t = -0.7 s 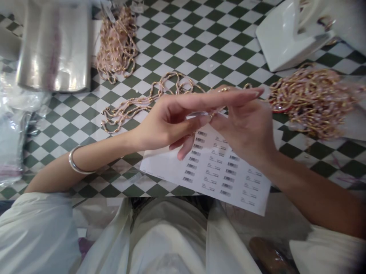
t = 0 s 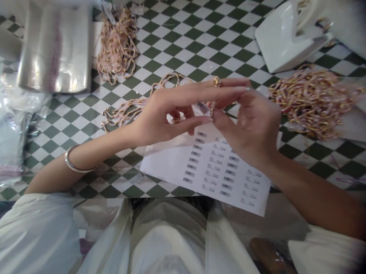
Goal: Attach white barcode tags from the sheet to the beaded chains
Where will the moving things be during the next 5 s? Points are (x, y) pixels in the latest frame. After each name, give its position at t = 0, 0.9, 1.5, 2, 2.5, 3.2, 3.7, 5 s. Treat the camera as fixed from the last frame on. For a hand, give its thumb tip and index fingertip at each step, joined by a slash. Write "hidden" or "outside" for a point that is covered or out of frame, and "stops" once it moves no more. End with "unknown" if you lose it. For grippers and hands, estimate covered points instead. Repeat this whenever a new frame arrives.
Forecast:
pink and gold beaded chain: (210, 107) (195, 98) (198, 96) (196, 98) (194, 101) (189, 105) (189, 113) (186, 118)
white barcode tag: (203, 108) (211, 100) (213, 98) (211, 97) (208, 91) (211, 96) (208, 98) (211, 103)
left hand: (199, 131)/(258, 89) (207, 115)/(227, 66) (207, 107)/(212, 80) (202, 103)/(213, 77) (200, 103)/(216, 82) (199, 95)/(210, 69) (210, 90)/(210, 84) (205, 108)/(211, 102)
right hand: (208, 109)/(214, 113) (214, 102)/(220, 109) (213, 105)/(220, 109) (215, 102)/(216, 102) (230, 95)/(211, 91) (273, 62)/(204, 82) (219, 92)/(219, 104) (213, 100)/(213, 110)

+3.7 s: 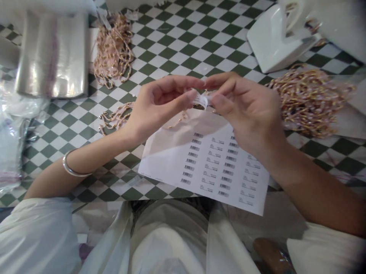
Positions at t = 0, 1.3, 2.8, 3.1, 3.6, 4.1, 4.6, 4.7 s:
pink and gold beaded chain: (183, 114) (181, 120) (176, 119) (174, 115) (176, 109) (177, 115) stops
white barcode tag: (201, 100) (204, 105) (192, 95) (189, 93) (194, 101) (196, 106) stops
left hand: (202, 92)/(202, 86) (199, 110)/(204, 104) (196, 98)/(192, 99) (192, 94)/(188, 96) (193, 104)/(191, 105) (194, 109)/(198, 108) (193, 109)/(189, 108) (193, 109)/(189, 108)
right hand: (211, 94)/(212, 106) (206, 101)/(206, 111) (215, 94)/(198, 86) (208, 100)/(203, 87) (200, 104)/(200, 94) (202, 104)/(201, 101) (203, 103)/(202, 107) (203, 103)/(203, 108)

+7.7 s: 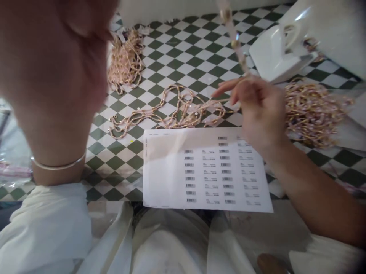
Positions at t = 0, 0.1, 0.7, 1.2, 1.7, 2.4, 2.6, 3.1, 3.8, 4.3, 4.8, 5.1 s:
pink and gold beaded chain: (233, 37) (263, 26) (217, 57) (205, 108) (199, 111) (200, 124) (202, 126) (198, 120) (198, 118) (195, 119) (208, 106) (208, 101)
right hand: (241, 80)/(227, 105) (287, 56)/(253, 85) (262, 58)/(265, 72) (202, 124)/(214, 108) (211, 110)/(196, 123) (201, 117)/(198, 127) (199, 118)/(199, 132) (194, 123)/(202, 131) (202, 119)/(209, 128) (200, 121)/(202, 122) (211, 114)/(211, 75) (215, 113)/(218, 69)

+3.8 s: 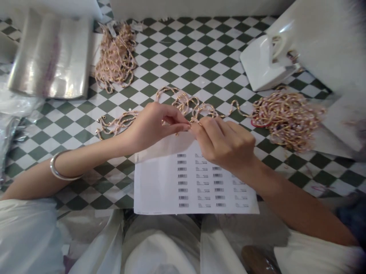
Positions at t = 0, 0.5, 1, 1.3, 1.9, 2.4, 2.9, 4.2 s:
pink and gold beaded chain: (192, 122) (189, 122) (203, 111) (203, 105) (197, 122) (196, 121) stops
left hand: (189, 126)/(186, 129) (187, 124)/(186, 128) (186, 111)/(185, 117) (188, 104)/(185, 109) (192, 121)/(190, 127) (192, 121)/(189, 129) (191, 123)/(188, 130) (188, 124)/(187, 128)
right hand: (195, 123)/(202, 132) (193, 125)/(196, 126) (205, 118)/(206, 78) (209, 118)/(214, 73) (197, 128)/(200, 83) (196, 130)/(195, 88) stops

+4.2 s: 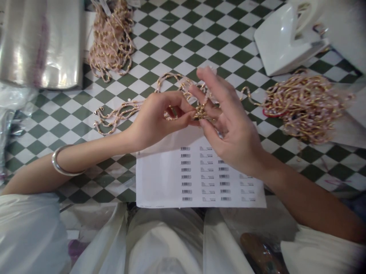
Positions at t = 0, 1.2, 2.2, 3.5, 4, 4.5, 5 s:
white sheet of barcode labels: (199, 164) (199, 164) (199, 164) (201, 155) (197, 155) stops
pink and gold beaded chain: (201, 110) (193, 95) (189, 121) (181, 101) (175, 98) (171, 92) (175, 104)
white barcode tag: (196, 148) (196, 148) (196, 148) (192, 141) (191, 139) (193, 140) (196, 142)
left hand: (193, 114)/(192, 119) (195, 105)/(192, 85) (196, 130)/(216, 115) (187, 101)/(196, 84) (175, 90)/(188, 68) (168, 83)/(187, 60) (178, 98)/(201, 84)
right hand: (202, 119)/(201, 66) (210, 111)/(196, 76) (217, 100)/(200, 100) (181, 143)/(172, 134) (177, 139)/(170, 133) (181, 146)/(172, 129) (201, 154)/(180, 130)

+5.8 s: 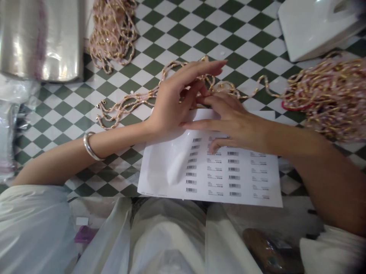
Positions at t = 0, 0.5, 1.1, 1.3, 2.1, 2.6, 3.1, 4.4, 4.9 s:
white sheet of barcode labels: (210, 156) (213, 158) (213, 160) (218, 159) (220, 161) (221, 161) (220, 160) (224, 162) (232, 168)
white barcode tag: (205, 140) (207, 141) (206, 141) (208, 141) (208, 143) (209, 143) (208, 143) (232, 149) outside
left hand: (202, 79)/(227, 67) (199, 82)/(221, 60) (198, 86)/(221, 63) (199, 87)/(222, 64) (203, 89)/(226, 71) (195, 85)/(219, 69) (201, 89)/(227, 68) (203, 89)/(222, 64) (209, 97)/(237, 69)
right hand: (204, 140)/(182, 126) (199, 147)/(182, 134) (197, 146)/(187, 137) (199, 148)/(184, 134) (198, 145)/(186, 136) (199, 143)/(192, 139) (201, 144)/(195, 139) (233, 146)/(233, 150) unknown

